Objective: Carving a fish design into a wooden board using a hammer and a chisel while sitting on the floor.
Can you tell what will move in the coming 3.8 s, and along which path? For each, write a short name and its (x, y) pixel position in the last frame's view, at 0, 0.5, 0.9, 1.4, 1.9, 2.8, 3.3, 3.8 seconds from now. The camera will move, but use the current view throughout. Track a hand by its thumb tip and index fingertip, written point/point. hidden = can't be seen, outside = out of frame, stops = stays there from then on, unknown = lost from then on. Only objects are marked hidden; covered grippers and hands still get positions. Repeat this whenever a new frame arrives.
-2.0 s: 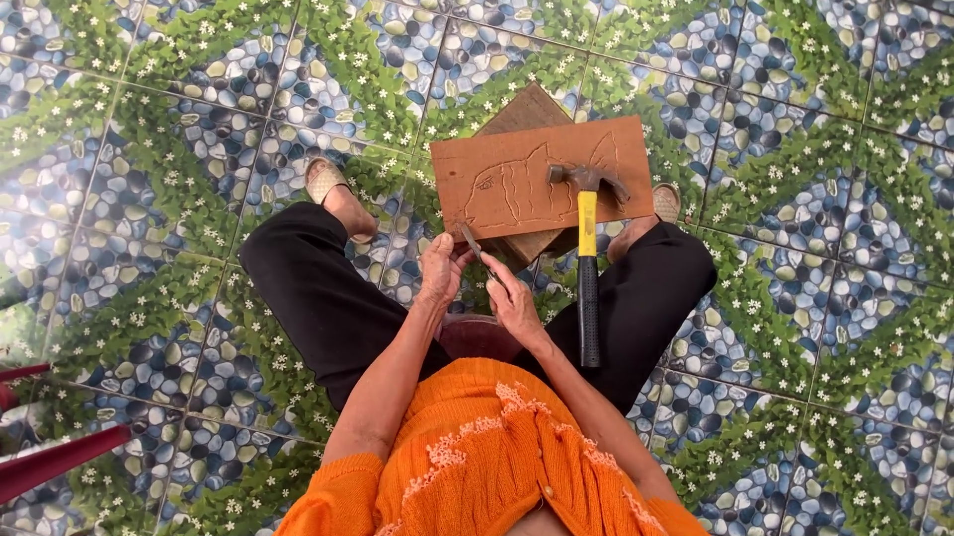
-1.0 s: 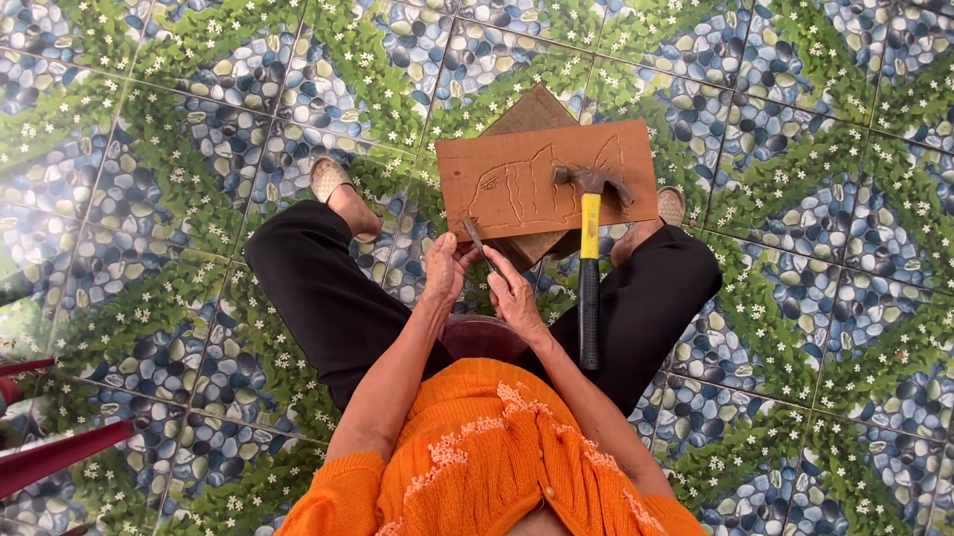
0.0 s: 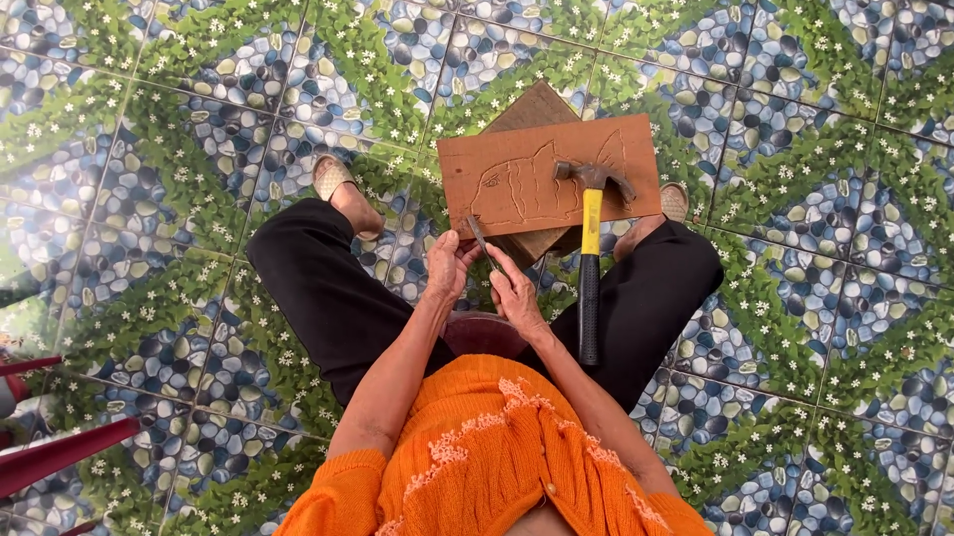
metal chisel: (481, 243) (480, 252) (480, 250) (478, 252) (527, 272) (564, 274) (500, 254) (490, 238)
yellow and black claw hammer: (590, 253) (590, 253) (590, 253) (590, 253) (590, 253) (571, 205) stops
left hand: (452, 231)/(463, 230) (453, 232)/(464, 231) (454, 232)/(465, 232) (453, 232)/(466, 231) (539, 275)/(556, 270) (561, 253)/(555, 247) (493, 290)/(494, 283) (398, 269)/(393, 255)
right hand: (496, 275)/(488, 248) (494, 283)/(488, 256) (493, 280)/(486, 253) (496, 289)/(490, 261) (517, 299)/(527, 283) (561, 297)/(557, 276) (506, 285)/(512, 266) (488, 274)/(493, 258)

